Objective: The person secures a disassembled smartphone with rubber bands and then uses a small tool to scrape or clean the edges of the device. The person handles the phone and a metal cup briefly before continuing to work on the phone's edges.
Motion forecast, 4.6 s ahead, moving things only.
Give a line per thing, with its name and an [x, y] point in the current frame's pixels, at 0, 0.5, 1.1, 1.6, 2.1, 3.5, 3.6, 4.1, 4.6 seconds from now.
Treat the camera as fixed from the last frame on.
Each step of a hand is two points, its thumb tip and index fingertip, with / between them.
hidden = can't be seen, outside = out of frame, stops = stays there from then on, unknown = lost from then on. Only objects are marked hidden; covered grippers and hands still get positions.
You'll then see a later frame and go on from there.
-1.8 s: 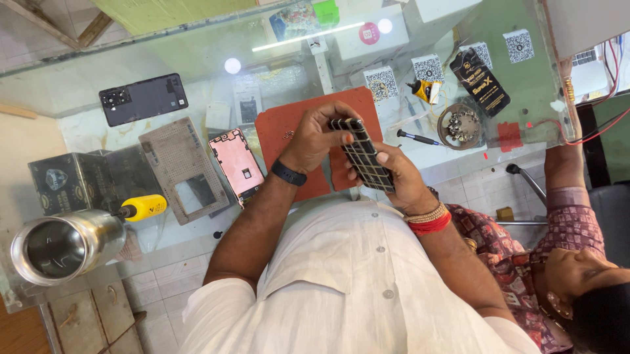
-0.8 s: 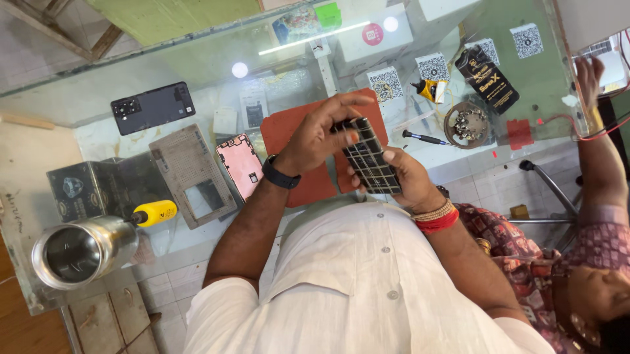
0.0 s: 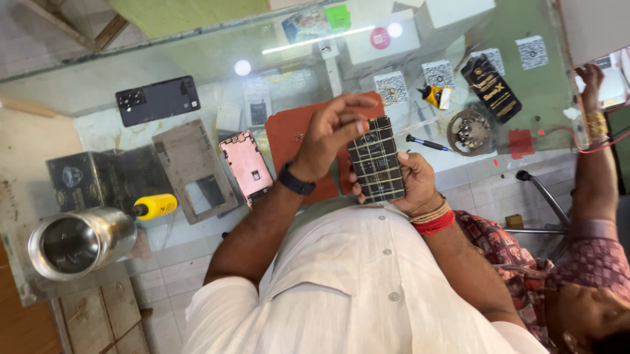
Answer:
smartphone wrapped in rubber bands: [376, 160] [361, 150] [362, 156] [354, 155] [354, 147] [349, 155] [354, 149] [373, 159] [359, 171]
thin pale rubber band: hidden [378, 135] [377, 136] [399, 139] [408, 125] hidden hidden hidden hidden
left hand: [361, 124]/[371, 108] [364, 134]/[365, 124] [368, 138]/[368, 127] [355, 133]/[359, 126] [348, 126]/[352, 117] [340, 158]/[320, 122] [334, 167]/[323, 134] [343, 173]/[345, 153] [341, 185]/[335, 166]
right hand: [403, 152]/[358, 155] [396, 140]/[404, 134] [394, 142]/[398, 140] [471, 125]/[470, 159] [499, 126]/[500, 109] [379, 164]/[373, 144] [385, 159]/[379, 144] [396, 164]/[386, 159] [375, 187]/[371, 170]

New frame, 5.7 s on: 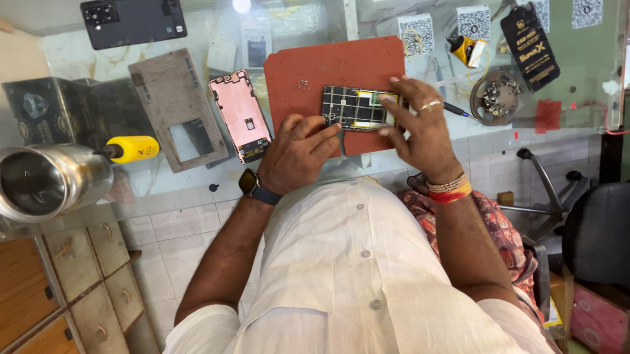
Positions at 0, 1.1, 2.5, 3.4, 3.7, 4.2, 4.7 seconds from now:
small blue and black screwdriver: [454, 109] [378, 80] [370, 87] [387, 114] [388, 114] hidden hidden
left hand: [329, 147]/[336, 138] [295, 146]/[293, 138] [304, 155]/[302, 144] [330, 143]/[337, 134] [333, 144]/[337, 136] [335, 136]/[338, 98] [339, 129]/[340, 87]
right hand: [380, 131]/[381, 99] [372, 93]/[398, 59] [364, 96]/[388, 61] [384, 119]/[412, 91] [383, 120]/[409, 92] [366, 123]/[363, 106] [355, 128]/[358, 103]

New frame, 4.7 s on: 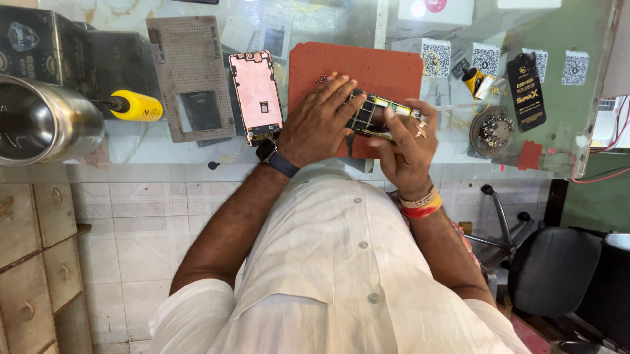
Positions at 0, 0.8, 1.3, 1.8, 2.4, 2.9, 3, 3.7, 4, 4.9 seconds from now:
smartphone wrapped in rubber bands: [380, 115] [377, 115] [376, 115] [375, 115] [381, 117] [381, 108] [372, 107] [371, 104] stops
small blue and black screwdriver: hidden hidden hidden hidden hidden [410, 152] [405, 148] [396, 144] [399, 139] [399, 138]
left hand: [350, 132]/[362, 92] [350, 132]/[360, 95] [349, 133]/[359, 95] [349, 132]/[360, 95] [350, 132]/[366, 104] [372, 97]/[374, 57] [373, 98]/[379, 69] [384, 88]/[377, 67] [386, 86]/[380, 70] [384, 83]/[380, 67]
right hand: [373, 133]/[385, 109] [367, 133]/[381, 108] [368, 131]/[380, 110] [372, 129]/[377, 110] [388, 149]/[392, 122] [400, 131]/[406, 118] [389, 130]/[397, 117] [382, 123]/[393, 101] [383, 122]/[393, 101] [383, 120]/[393, 95]

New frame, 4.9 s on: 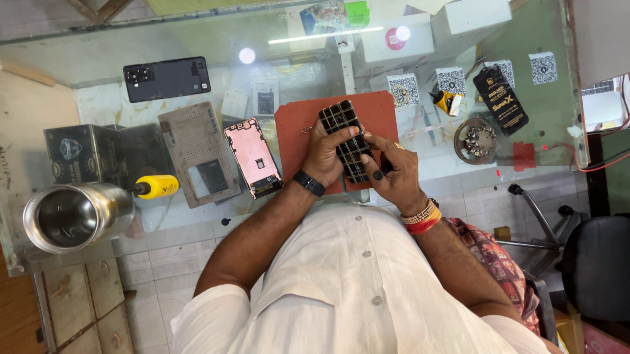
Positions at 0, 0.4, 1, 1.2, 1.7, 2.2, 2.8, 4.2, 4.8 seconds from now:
smartphone wrapped in rubber bands: [348, 142] [349, 142] [351, 141] [351, 141] [350, 142] [349, 142] [351, 143] [352, 136] [359, 150]
small blue and black screwdriver: [382, 169] [382, 169] [383, 169] [384, 169] [384, 169] [384, 168] [388, 166] [401, 177] [403, 202]
left hand: [356, 127]/[351, 114] [357, 126]/[351, 113] [360, 126]/[351, 113] [360, 127]/[352, 113] [360, 127]/[352, 113] [360, 127]/[353, 113] [360, 127]/[352, 114] [316, 111]/[343, 103] [341, 129]/[357, 112]
right hand: [365, 156]/[367, 135] [365, 157]/[368, 135] [366, 156]/[370, 136] [366, 155]/[371, 136] [366, 155]/[370, 136] [367, 155]/[370, 136] [374, 150]/[371, 137] [376, 176]/[377, 161] [386, 184]/[391, 173]

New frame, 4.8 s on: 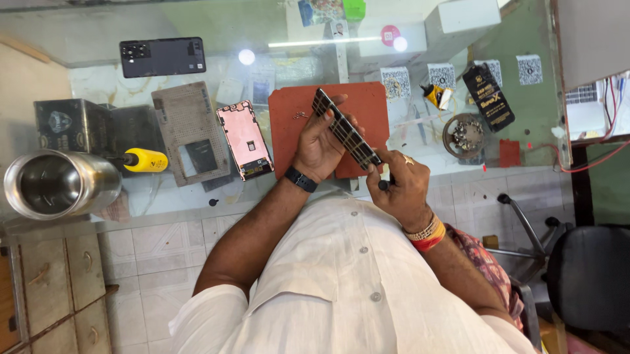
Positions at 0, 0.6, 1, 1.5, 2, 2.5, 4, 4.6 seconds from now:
smartphone wrapped in rubber bands: [346, 130] [355, 137] [360, 139] [361, 140] [362, 143] [364, 144] [355, 145] [357, 141]
small blue and black screwdriver: [387, 182] [399, 179] [393, 165] [390, 165] [387, 165] [403, 164] [380, 166] [388, 182]
left hand: [329, 107]/[346, 93] [348, 120]/[350, 94] [356, 119]/[357, 99] [357, 120]/[359, 102] [360, 124]/[358, 104] [359, 120]/[363, 103] [347, 124]/[350, 104] [353, 129]/[349, 109]
right hand: [372, 165]/[376, 152] [371, 167]/[382, 137] [361, 160]/[373, 128] [359, 164]/[372, 129] [361, 160]/[373, 129] [382, 144]/[391, 132] [379, 163]/[382, 140] [372, 165]/[372, 140]

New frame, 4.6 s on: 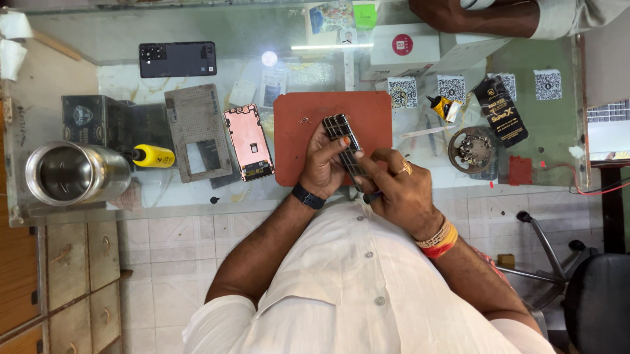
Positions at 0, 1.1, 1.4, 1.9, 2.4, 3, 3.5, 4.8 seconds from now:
smartphone wrapped in rubber bands: [348, 152] [352, 150] [350, 147] [326, 134] [348, 137] [327, 125] [323, 127] [357, 115]
small blue and black screwdriver: [373, 196] [372, 189] [403, 183] [399, 175] [404, 181] [371, 191] [373, 190] [410, 158]
left hand: [346, 139]/[345, 119] [351, 133]/[349, 115] [340, 132]/[341, 110] [303, 119]/[308, 100] [324, 125]/[324, 104] [318, 112]/[317, 91] [314, 116]/[312, 90] [346, 131]/[359, 81]
right hand: [359, 177]/[359, 153] [364, 163]/[373, 161] [376, 160]/[396, 147] [383, 172]/[389, 163] [376, 175]/[384, 147] [360, 165]/[358, 150] [349, 171]/[369, 158] [395, 146]/[386, 152]

